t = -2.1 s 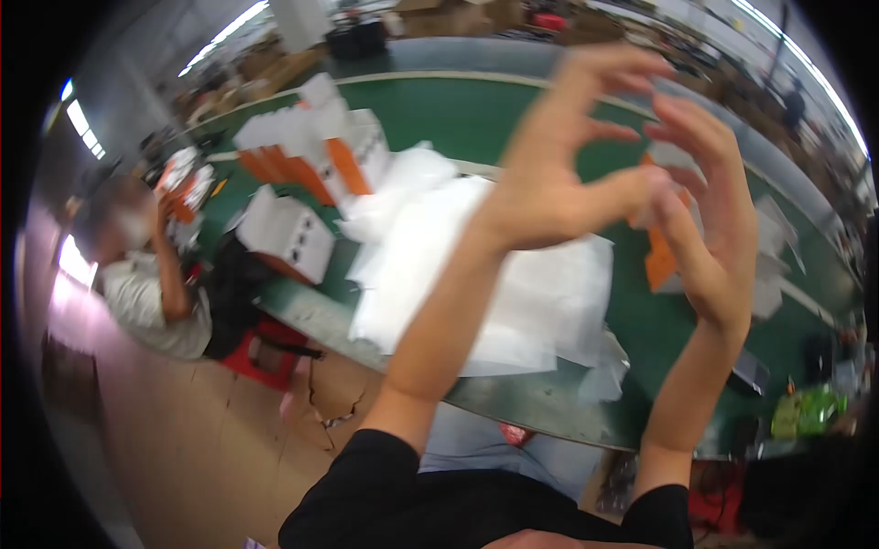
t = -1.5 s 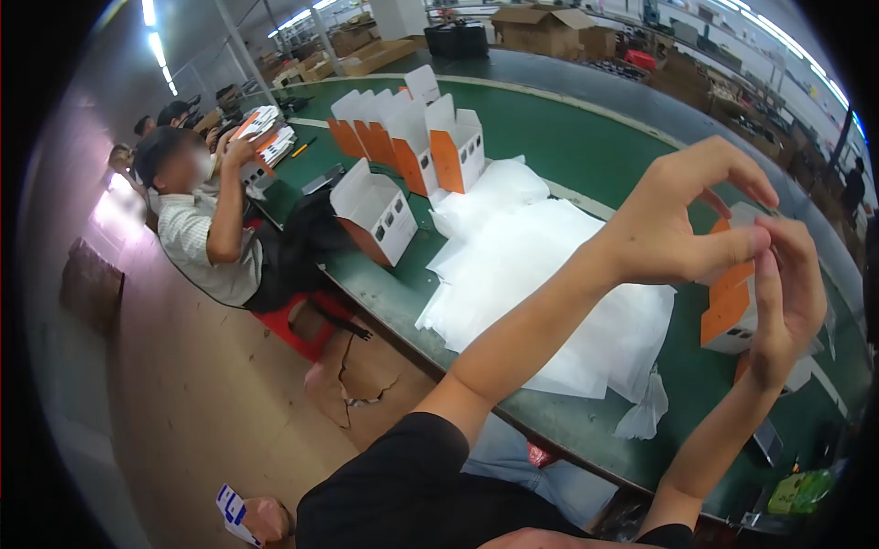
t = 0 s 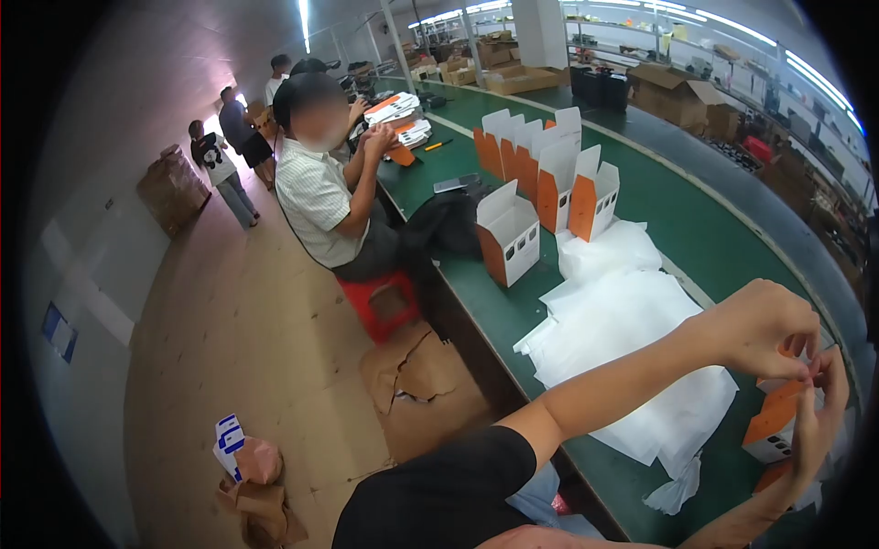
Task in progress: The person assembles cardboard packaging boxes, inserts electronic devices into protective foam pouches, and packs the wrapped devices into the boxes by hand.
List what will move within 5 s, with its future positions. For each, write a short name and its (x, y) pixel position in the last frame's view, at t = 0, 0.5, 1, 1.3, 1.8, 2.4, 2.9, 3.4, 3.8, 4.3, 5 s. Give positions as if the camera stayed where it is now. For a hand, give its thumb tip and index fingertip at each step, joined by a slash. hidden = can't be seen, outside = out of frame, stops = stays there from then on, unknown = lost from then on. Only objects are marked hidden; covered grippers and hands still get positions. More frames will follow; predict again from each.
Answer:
grey power bank: outside outside outside outside outside outside outside (764, 545) (768, 536) stops
left hand: (794, 379)/(797, 353) (797, 373)/(808, 355) (797, 371)/(809, 360) (796, 435)/(803, 423) unknown
right hand: (805, 377)/(812, 380) (799, 382)/(810, 374) (796, 388)/(809, 382) (804, 401)/(807, 385) (798, 396)/(797, 376) (802, 460)/(800, 449) unknown

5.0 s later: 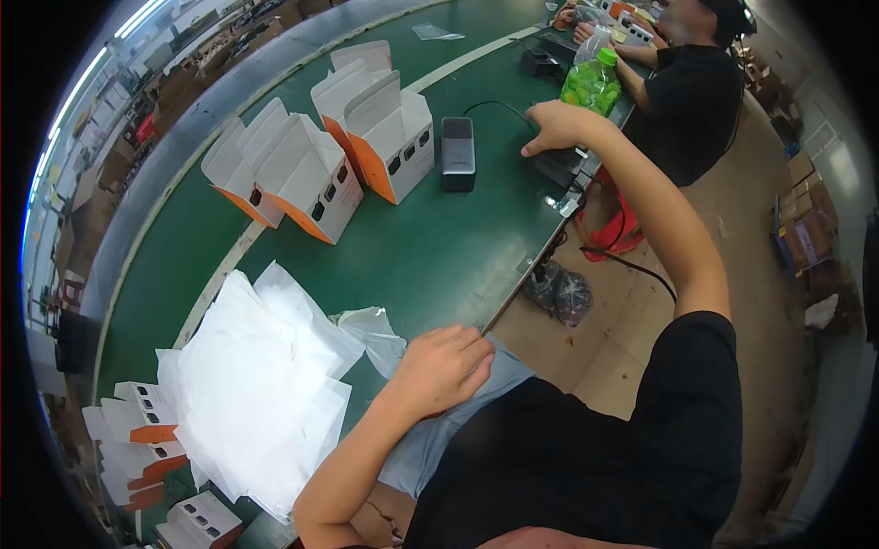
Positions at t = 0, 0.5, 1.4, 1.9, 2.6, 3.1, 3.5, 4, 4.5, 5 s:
black electronic box with cables: (552, 159) (555, 165) (533, 156) (501, 112) (509, 134) stops
bundle of black cables: hidden (623, 215) (640, 247) (600, 104) (560, 157) (560, 130) (560, 130) (560, 130) hidden hidden
black cable adapter with label: hidden hidden (623, 290) (613, 173) (561, 207) stops
left hand: (487, 359)/(484, 353) (488, 355)/(488, 350) (520, 160)/(549, 133) (481, 106)/(509, 84) (481, 218)/(494, 192) (433, 358)/(444, 343) (440, 366)/(444, 356) (102, 445)/(84, 414) (177, 429)/(151, 398) (131, 358)/(100, 338)
right hand: (527, 152)/(532, 120) (624, 227)/(619, 220) (627, 221)/(623, 202) (583, 67)/(578, 60) (508, 127)/(526, 102) (403, 71)/(381, 42) (206, 375)/(186, 354) (132, 224)/(101, 204) (204, 221)/(166, 182) (144, 317)/(113, 306)

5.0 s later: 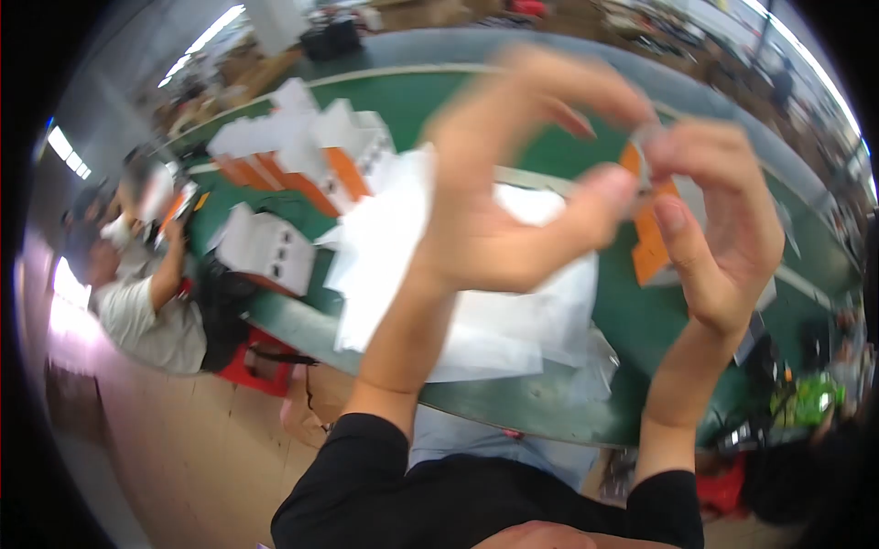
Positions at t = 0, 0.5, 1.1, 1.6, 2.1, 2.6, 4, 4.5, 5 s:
left hand: (598, 187)/(634, 150) (627, 226)/(628, 206) (633, 218)/(620, 206) (627, 213)/(616, 194) (631, 222)/(617, 206) (629, 216)/(614, 203) (627, 212)/(611, 199) (629, 216)/(615, 206) (629, 219)/(617, 206)
right hand: (656, 203)/(664, 163) (657, 232)/(668, 211) (652, 212)/(671, 201) (639, 200)/(660, 192) (648, 211)/(662, 201) (646, 204)/(661, 193) (649, 201)/(661, 192) (647, 209)/(660, 195) (647, 210)/(660, 197)

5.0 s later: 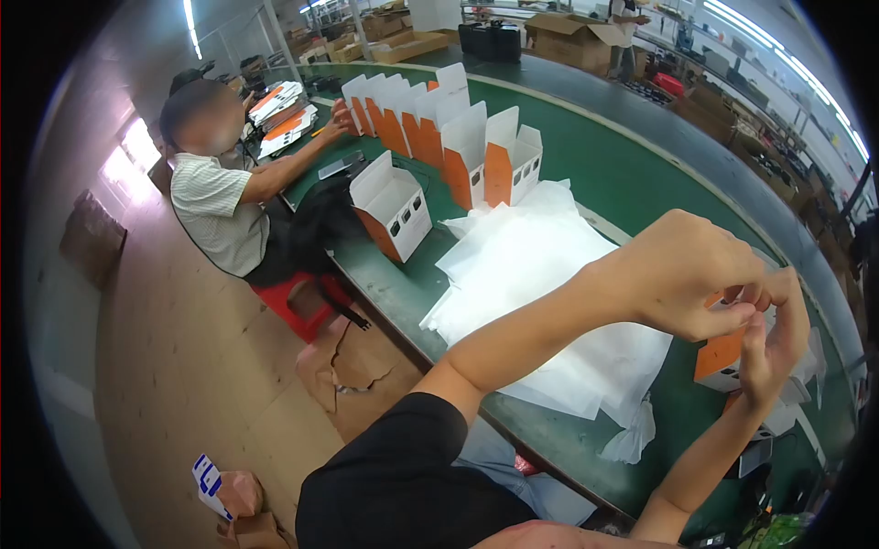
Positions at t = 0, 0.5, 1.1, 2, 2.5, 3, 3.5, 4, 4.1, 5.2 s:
right hand: (749, 311)/(758, 305) (754, 315)/(763, 299) (752, 322)/(769, 295) (744, 334)/(763, 296) (745, 337)/(764, 297) (745, 327)/(765, 296) stops

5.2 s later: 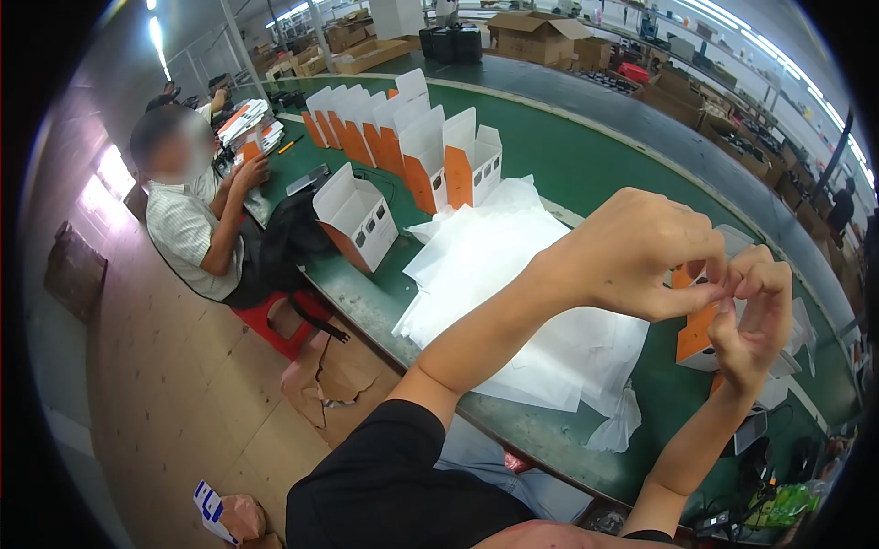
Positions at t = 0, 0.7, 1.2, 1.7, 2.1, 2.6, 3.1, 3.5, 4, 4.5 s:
left hand: (706, 290)/(701, 277) (702, 288)/(699, 276) (704, 292)/(699, 279) (702, 290)/(704, 274) (700, 263)/(725, 242) (693, 252)/(725, 247) (687, 254)/(724, 248) (687, 247)/(723, 249) (680, 247)/(721, 247) (672, 228)/(705, 219)

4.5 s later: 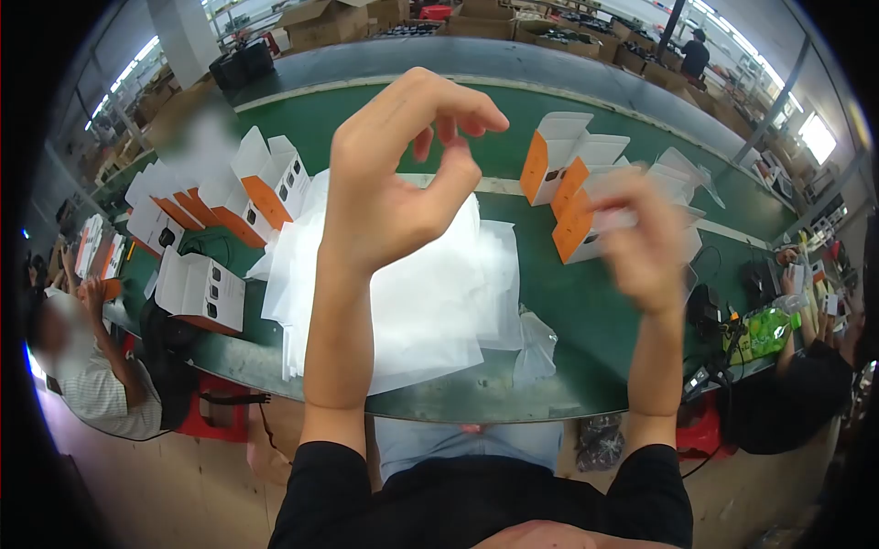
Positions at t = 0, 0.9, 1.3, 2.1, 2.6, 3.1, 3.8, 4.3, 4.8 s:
orange and white box: (584, 231) (610, 221) (619, 234) (637, 250) stops
orange and white box: (584, 176) (584, 176) (601, 175) (639, 196) (637, 215) stops
orange and white box: (552, 158) (568, 142) (599, 148) (636, 164) (630, 181) stops
orange and white box: hidden (669, 253) (669, 253) (689, 243) stops
white foam pouch: hidden hidden hidden hidden hidden (443, 235) (465, 206) (494, 208) (511, 149)
left hand: (450, 148)/(485, 119) (541, 128)/(550, 145) (569, 135)/(585, 147) (599, 152)/(615, 168) (580, 136)/(579, 145) (434, 299)/(412, 299) (449, 299)/(436, 265) (411, 247)/(404, 219) (516, 130)/(503, 141)
right hand: (603, 220)/(594, 208) (516, 256)/(544, 220) (536, 265)/(563, 230) (567, 271)/(593, 238) (566, 271)/(586, 238) (549, 276)/(559, 242) (501, 200)/(488, 199) (514, 191)/(499, 188) (501, 106)/(489, 119)

